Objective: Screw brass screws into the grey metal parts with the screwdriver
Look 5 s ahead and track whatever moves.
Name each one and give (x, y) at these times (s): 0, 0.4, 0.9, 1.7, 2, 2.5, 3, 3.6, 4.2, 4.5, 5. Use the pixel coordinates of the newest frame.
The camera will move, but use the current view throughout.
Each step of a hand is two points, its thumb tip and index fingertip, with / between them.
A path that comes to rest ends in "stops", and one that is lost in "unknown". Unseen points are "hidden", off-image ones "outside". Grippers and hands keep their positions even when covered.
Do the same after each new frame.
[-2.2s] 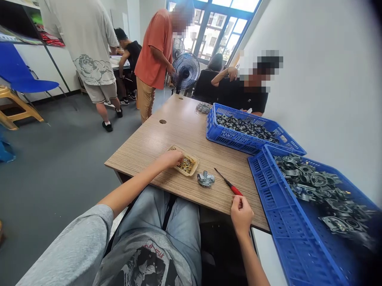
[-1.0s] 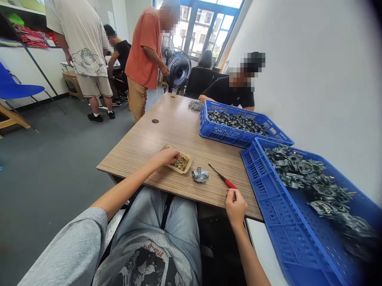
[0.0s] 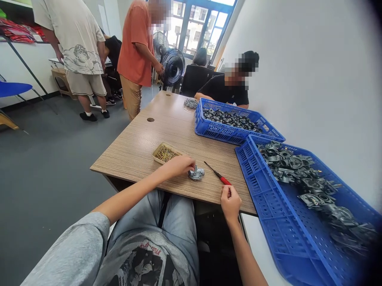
red-handled screwdriver: (219, 176) (220, 176) (219, 177) (220, 176) (220, 176) (220, 176) (220, 176) (218, 176) (226, 188) (224, 192) (223, 192)
left hand: (192, 168)/(192, 168) (197, 176)/(197, 173) (198, 176)/(198, 173) (196, 172)/(197, 170) (198, 172)/(198, 171) (199, 167)/(200, 168) (197, 169)/(198, 170) (200, 179)/(201, 176) (198, 181)/(200, 179) stops
right hand: (226, 186)/(222, 188) (226, 186)/(222, 188) (227, 186)/(222, 188) (227, 186)/(223, 189) (227, 186)/(223, 188) (227, 186)/(223, 188) (227, 187)/(223, 188) (221, 181)/(224, 179) (233, 193)/(232, 188) (233, 198)/(232, 194) (230, 196)/(230, 196)

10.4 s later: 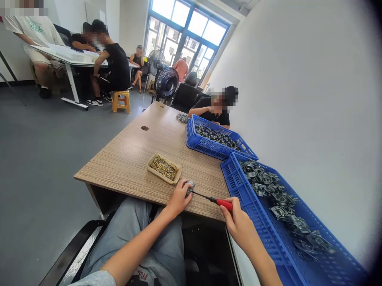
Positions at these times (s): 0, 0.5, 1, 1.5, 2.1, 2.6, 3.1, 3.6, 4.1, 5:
red-handled screwdriver: (214, 200) (214, 200) (214, 201) (214, 201) (215, 201) (214, 201) (215, 200) (215, 202) (216, 200) (202, 185)
left hand: (191, 193)/(194, 189) (191, 194)/(194, 189) (191, 194)/(194, 189) (192, 194)/(194, 189) (191, 194)/(194, 189) (192, 194)/(194, 189) (192, 194)/(194, 189) (192, 194)/(194, 189) (192, 194)/(194, 188) (188, 201)/(183, 184)
right hand: (223, 205)/(225, 206) (223, 204)/(227, 207) (222, 206)/(226, 207) (222, 206)/(224, 203) (223, 205)/(226, 206) (221, 207)/(225, 206) (224, 205)/(228, 209) (223, 205)/(227, 209) (225, 201)/(229, 208) (197, 181)/(200, 186)

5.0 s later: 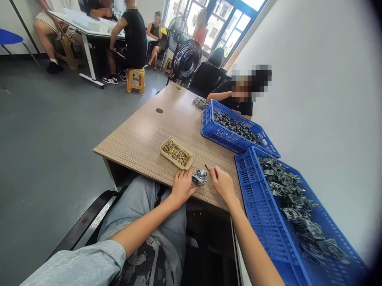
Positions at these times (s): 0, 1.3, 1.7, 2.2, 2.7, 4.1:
grey metal part: (199, 177) (252, 178) outside outside outside hidden
right hand: (210, 170)/(212, 175) (261, 167)/(263, 176) outside unknown

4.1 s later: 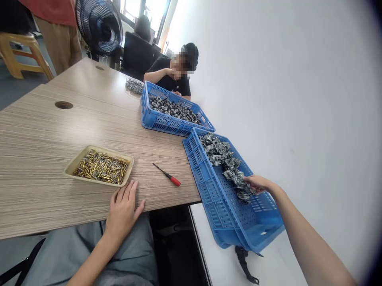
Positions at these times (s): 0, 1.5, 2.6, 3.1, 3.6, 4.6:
grey metal part: (246, 189) (142, 181) stops
left hand: (142, 198)/(138, 181) (140, 202)/(131, 183) (115, 197)/(121, 183) (88, 167)/(96, 165) (92, 166)/(97, 165) (96, 159)/(96, 160)
right hand: (239, 175)/(249, 184) (133, 164)/(147, 169) (172, 185)/(173, 180) (175, 185)/(175, 180) stops

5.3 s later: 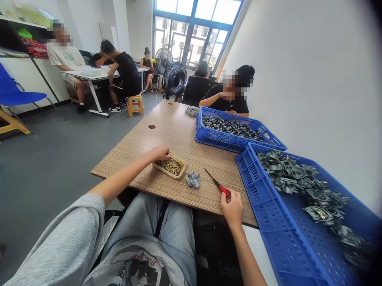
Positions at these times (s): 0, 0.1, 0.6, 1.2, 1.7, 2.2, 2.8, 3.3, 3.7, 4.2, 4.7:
red-handled screwdriver: (217, 184) (217, 184) (218, 184) (218, 183) (219, 184) (218, 183) (221, 183) (223, 198) (218, 201) (217, 201) (214, 201)
small brass screw: (169, 154) (170, 154) (173, 155) (184, 163) (194, 174) hidden hidden hidden hidden hidden hidden
left hand: (168, 156)/(166, 158) (168, 157)/(167, 158) (169, 158)/(170, 159) (182, 163)/(181, 163) (192, 179)/(191, 178) (193, 177)/(195, 178) (198, 184)/(200, 183) (197, 188)/(198, 184) (196, 190)/(198, 187) stops
right hand: (224, 193)/(225, 189) (224, 193)/(225, 189) (225, 192)/(225, 189) (225, 192)/(225, 190) (225, 192)/(225, 189) (225, 192)/(225, 189) (227, 188)/(225, 190) (234, 206)/(231, 198) (230, 212)/(227, 202) (230, 214)/(224, 201) (225, 210)/(226, 203)

